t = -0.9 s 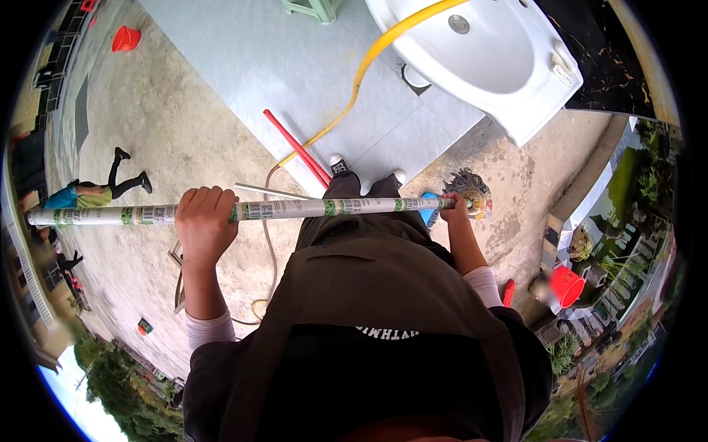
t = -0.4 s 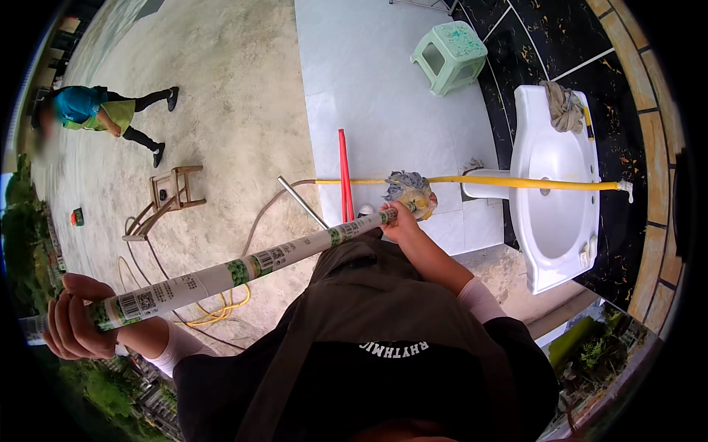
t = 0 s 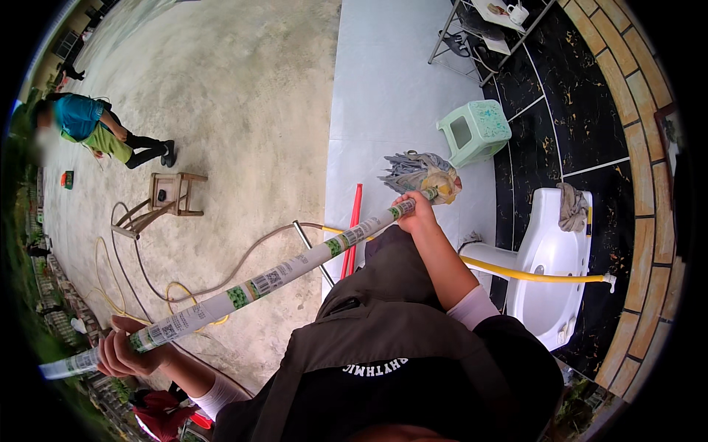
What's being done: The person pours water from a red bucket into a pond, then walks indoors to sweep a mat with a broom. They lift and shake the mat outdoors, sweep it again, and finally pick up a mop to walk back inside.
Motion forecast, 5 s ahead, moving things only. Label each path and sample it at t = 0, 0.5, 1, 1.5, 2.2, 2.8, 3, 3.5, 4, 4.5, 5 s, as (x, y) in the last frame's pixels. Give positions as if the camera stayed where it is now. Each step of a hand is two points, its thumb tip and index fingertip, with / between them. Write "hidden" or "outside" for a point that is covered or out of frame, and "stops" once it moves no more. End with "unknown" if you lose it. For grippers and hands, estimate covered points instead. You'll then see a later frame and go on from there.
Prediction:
rag mop with white and green printed handle: (315, 256) (333, 142) (343, 33) outside outside outside outside outside outside outside outside
left hand: (109, 313)/(119, 329) (195, 100)/(200, 99) outside outside outside outside outside outside outside outside outside
right hand: (407, 192)/(409, 196) (429, 148)/(429, 148) (405, 69)/(406, 69) (402, 8)/(402, 7) outside outside outside outside outside outside outside

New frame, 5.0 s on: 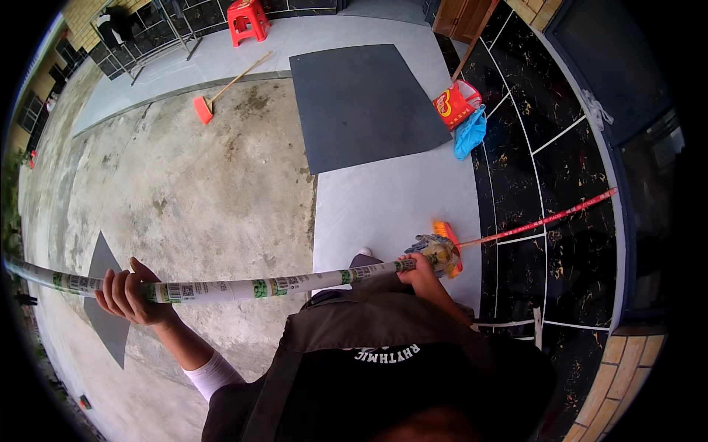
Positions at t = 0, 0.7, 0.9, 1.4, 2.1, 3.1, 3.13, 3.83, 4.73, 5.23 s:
rag mop with white and green printed handle: (321, 281) (362, 41) (373, 20) outside outside outside outside outside outside outside
left hand: (129, 257)/(131, 274) outside outside outside outside outside outside outside outside unknown
right hand: (408, 251)/(410, 253) (422, 91)/(422, 91) (424, 69)/(425, 69) (411, 23)/(412, 22) outside outside outside outside outside outside

